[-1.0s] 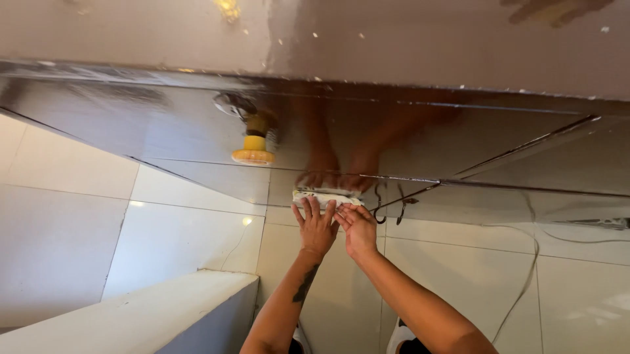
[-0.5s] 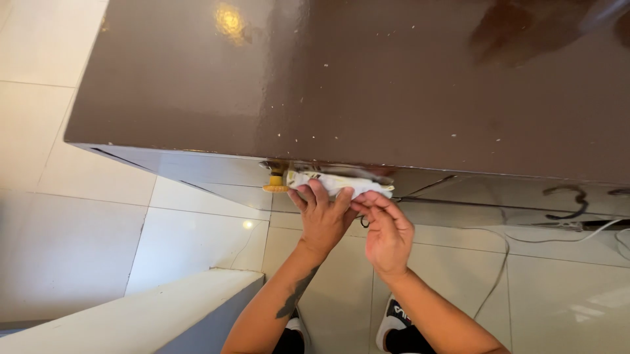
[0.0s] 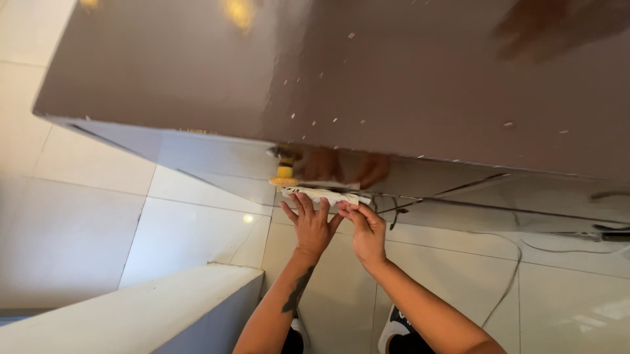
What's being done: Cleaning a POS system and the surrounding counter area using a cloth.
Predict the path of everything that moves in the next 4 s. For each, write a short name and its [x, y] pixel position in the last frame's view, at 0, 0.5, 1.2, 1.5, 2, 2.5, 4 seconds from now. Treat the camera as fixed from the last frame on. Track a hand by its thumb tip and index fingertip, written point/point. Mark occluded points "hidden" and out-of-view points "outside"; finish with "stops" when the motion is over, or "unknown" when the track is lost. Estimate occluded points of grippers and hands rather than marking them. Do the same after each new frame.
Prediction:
folded white cloth: [326, 198] [301, 206] [217, 162] [238, 186] [256, 198] [308, 209] [345, 215]
left hand: [341, 212]/[324, 199] [318, 219]/[300, 204] [257, 175]/[226, 159] [263, 200]/[238, 185] [276, 218]/[258, 199] [327, 233]/[309, 208] [348, 230]/[352, 215]
right hand: [352, 209]/[347, 206] [322, 213]/[319, 210] [252, 205]/[246, 169] [261, 210]/[254, 189] [275, 216]/[272, 200] [331, 237]/[329, 212] [359, 235]/[363, 220]

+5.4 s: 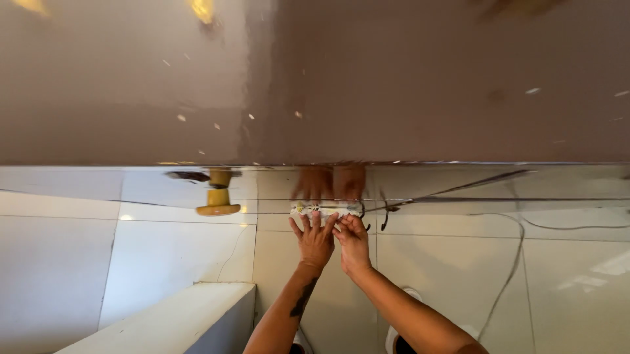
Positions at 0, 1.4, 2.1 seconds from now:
folded white cloth: [326, 209] hidden outside

